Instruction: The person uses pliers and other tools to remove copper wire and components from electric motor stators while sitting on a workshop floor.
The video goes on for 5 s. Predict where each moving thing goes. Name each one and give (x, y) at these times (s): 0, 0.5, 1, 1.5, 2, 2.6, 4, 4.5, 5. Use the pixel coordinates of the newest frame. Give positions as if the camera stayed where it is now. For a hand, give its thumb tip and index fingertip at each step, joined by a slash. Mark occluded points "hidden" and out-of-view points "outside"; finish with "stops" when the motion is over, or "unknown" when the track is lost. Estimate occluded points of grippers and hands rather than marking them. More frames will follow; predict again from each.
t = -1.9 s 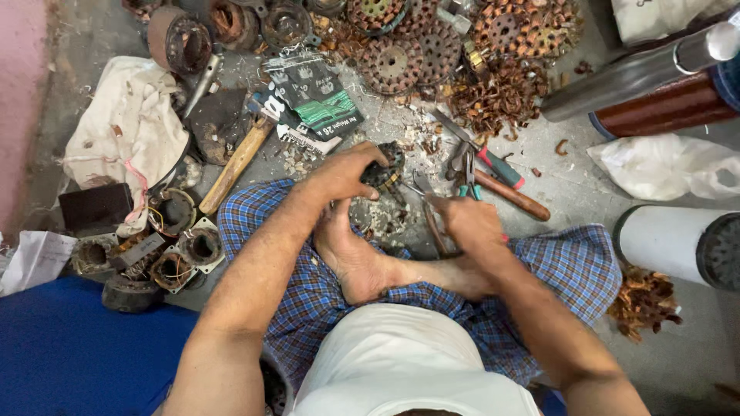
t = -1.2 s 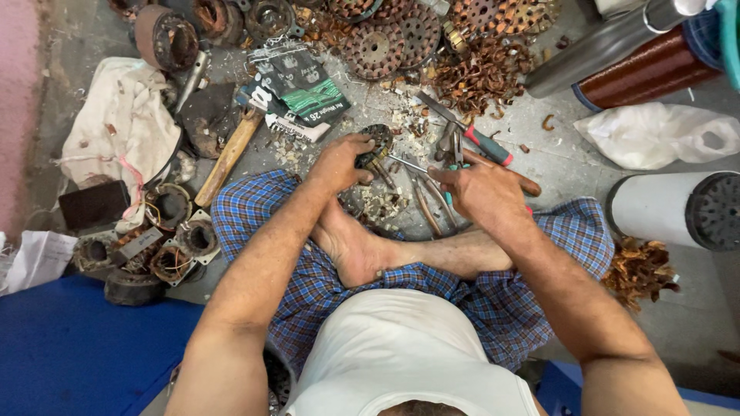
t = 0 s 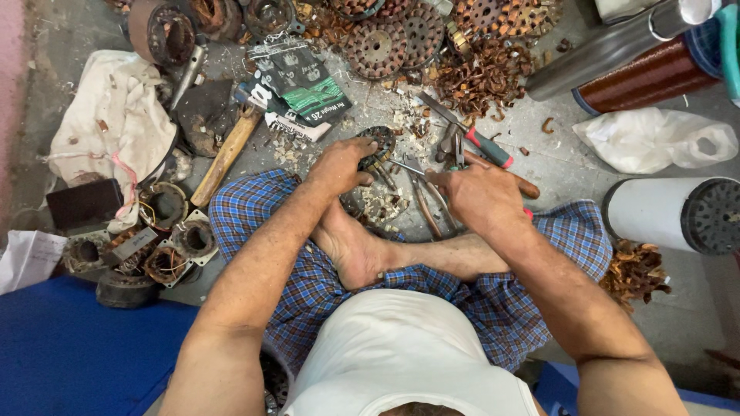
red-handled screwdriver: (461, 188) (444, 203) (439, 195) (454, 187) (451, 168) (436, 191) (446, 195) (458, 190) (464, 182)
left hand: (369, 184)/(376, 145) (365, 186)/(375, 148) (376, 171)/(368, 141) (374, 177)/(369, 140) (375, 176)/(371, 141) (371, 185)/(369, 145) stops
right hand: (449, 186)/(425, 174) (422, 206)/(415, 189) (436, 196)/(414, 176) (448, 190)/(429, 175) (444, 165)/(412, 158) (420, 190)/(410, 183) (446, 192)/(417, 170) (445, 193)/(434, 180) (463, 180)/(437, 168)

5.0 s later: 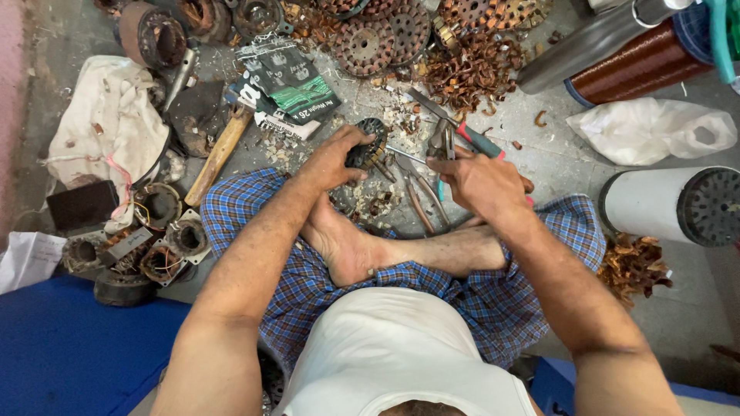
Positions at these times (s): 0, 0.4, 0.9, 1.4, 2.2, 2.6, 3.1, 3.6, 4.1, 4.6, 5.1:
red-handled screwdriver: (459, 176) (460, 168) (440, 164) (436, 185) (461, 175) (461, 163) (459, 155) (456, 144) (451, 145) (443, 172) (437, 156)
right hand: (458, 174)/(432, 163) (467, 173)/(428, 158) (441, 163)/(412, 157) (439, 187)/(414, 167) (461, 179)/(439, 163) (452, 154)/(430, 152) (460, 165)/(441, 157) (458, 158)/(441, 153) (445, 154)/(428, 148) (457, 180)/(423, 164) (423, 159)/(408, 159)

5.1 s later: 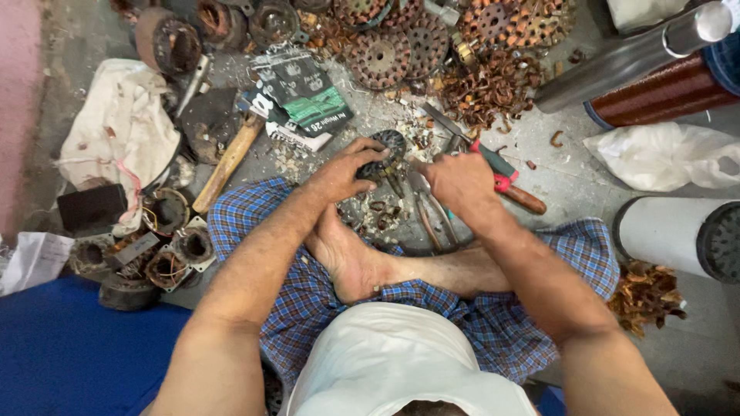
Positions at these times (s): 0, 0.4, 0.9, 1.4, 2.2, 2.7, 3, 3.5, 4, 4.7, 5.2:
round slotted motor stator: (382, 154) (383, 155) (383, 146) (383, 141) (349, 112) (363, 108) (361, 104) (367, 101) (368, 103) (376, 136) (380, 139)
red-handled screwdriver: (456, 172) (460, 186) (466, 201) (483, 199) (446, 235) stops
teal-handled long-nose pliers: (462, 171) (462, 171) (462, 171) (462, 171) (462, 186) (339, 216) (314, 219) (320, 219) (312, 227) (351, 226) (331, 229)
left hand: (372, 190)/(388, 154) (390, 180)/(377, 143) (388, 172)/(385, 142) (381, 159)/(376, 138) (325, 128)/(332, 114) (350, 128)/(342, 107) (352, 129)/(334, 98) (355, 131)/(331, 105) (361, 141)/(347, 97) (352, 121)/(369, 119) (334, 110)/(363, 122)
right hand: (434, 172)/(418, 171) (441, 186)/(445, 193) (450, 203)/(425, 179) (474, 182)/(476, 165) (453, 178)/(470, 169) (406, 192)/(418, 198) (399, 186)/(413, 196) (406, 188)/(418, 193) (399, 184)/(418, 185) (418, 205)/(432, 215) (412, 208)/(435, 202)

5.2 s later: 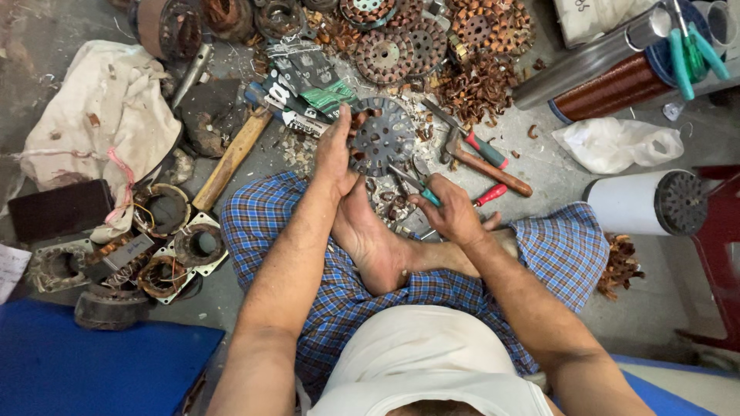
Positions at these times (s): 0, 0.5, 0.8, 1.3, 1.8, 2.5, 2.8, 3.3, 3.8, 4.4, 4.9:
teal-handled long-nose pliers: (420, 187) (420, 189) (425, 190) (412, 189) (427, 192) (457, 170) (428, 174) (410, 176) (425, 193) (466, 143) (422, 182)
left hand: (339, 109)/(361, 122) (346, 116)/(367, 120) (342, 115)/(363, 123) (351, 119)/(356, 116) (356, 122)/(354, 120) (354, 118)/(362, 120) (348, 123)/(354, 126) (362, 118)/(363, 119) (373, 126)/(371, 119) (351, 116)/(351, 115) (364, 122)/(341, 118)
right hand: (410, 200)/(430, 194) (413, 197)/(419, 203) (413, 203)/(429, 205) (412, 197)/(429, 198) (419, 204)/(429, 202) (451, 184)/(453, 177) (426, 192)/(435, 187) (402, 192)/(425, 189) (437, 187)/(428, 210) (459, 157)/(460, 156) (417, 195)/(428, 209)

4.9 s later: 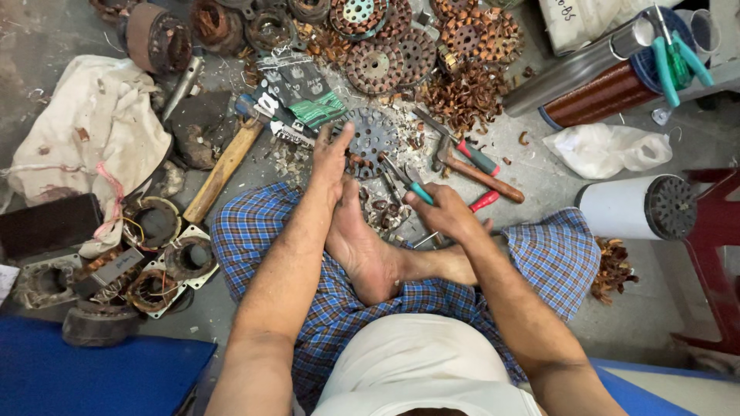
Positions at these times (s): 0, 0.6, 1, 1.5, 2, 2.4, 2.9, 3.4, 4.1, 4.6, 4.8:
round slotted motor stator: (364, 142) (362, 138) (365, 138) (368, 139) (370, 140) (356, 140) (359, 135) (357, 133) (356, 129) (358, 133) (364, 135)
teal-handled long-nose pliers: (412, 185) (415, 189) (473, 133) (403, 179) (406, 183) (471, 119) (398, 181) (396, 179) (481, 112) (410, 173) (403, 171)
left hand: (352, 127)/(330, 124) (355, 125)/(347, 117) (337, 127)/(338, 126) (348, 126)/(327, 129) (354, 127)/(345, 113) (346, 128)/(335, 126) (351, 123)/(318, 124) (348, 124)/(334, 116) (340, 119)/(322, 121) (348, 121)/(332, 119) (348, 122)/(338, 115)
right hand: (407, 198)/(419, 211) (409, 202)/(418, 194) (465, 143)/(468, 140) (400, 191)/(407, 192) (401, 198)/(407, 200) (465, 135)/(472, 137) (406, 191)/(393, 193) (392, 194)/(399, 194) (469, 132)/(476, 125) (414, 186)/(403, 186) (406, 173)/(402, 188)

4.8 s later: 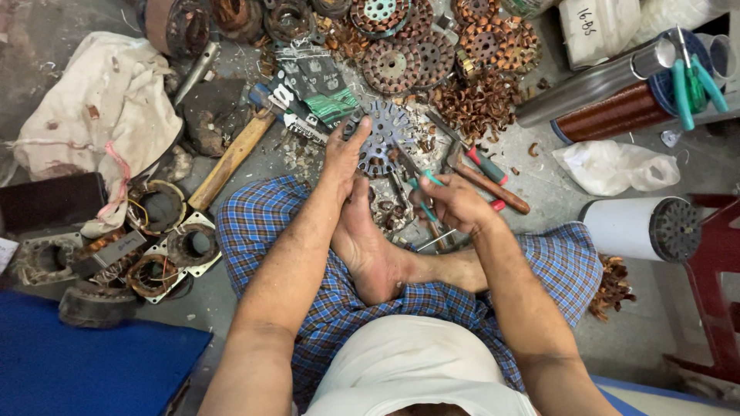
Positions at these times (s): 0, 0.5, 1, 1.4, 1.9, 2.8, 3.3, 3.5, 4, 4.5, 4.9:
round slotted motor stator: (380, 138) (374, 134) (380, 128) (386, 132) (376, 126) (232, 340) (213, 391) outside outside outside outside
teal-handled long-nose pliers: (419, 178) (483, 132) (405, 185) (408, 182) (504, 126) (441, 177) (446, 175) (444, 175) (442, 168) stops
left hand: (367, 124)/(356, 116) (361, 123)/(341, 118) (363, 120)/(340, 116) (368, 120)/(354, 115) (367, 120)/(345, 111) (220, 323)/(200, 310) (184, 373)/(175, 367) (186, 396)/(170, 385) outside outside outside
right hand: (420, 179)/(414, 194) (470, 144)/(466, 148) (407, 190)/(396, 202) (403, 192)/(401, 208) (496, 135)/(477, 139) (439, 190)/(439, 191) (443, 188)/(452, 176) (441, 189)/(449, 175) (422, 202)/(428, 180) (399, 186)/(396, 169) (384, 211)/(368, 209)

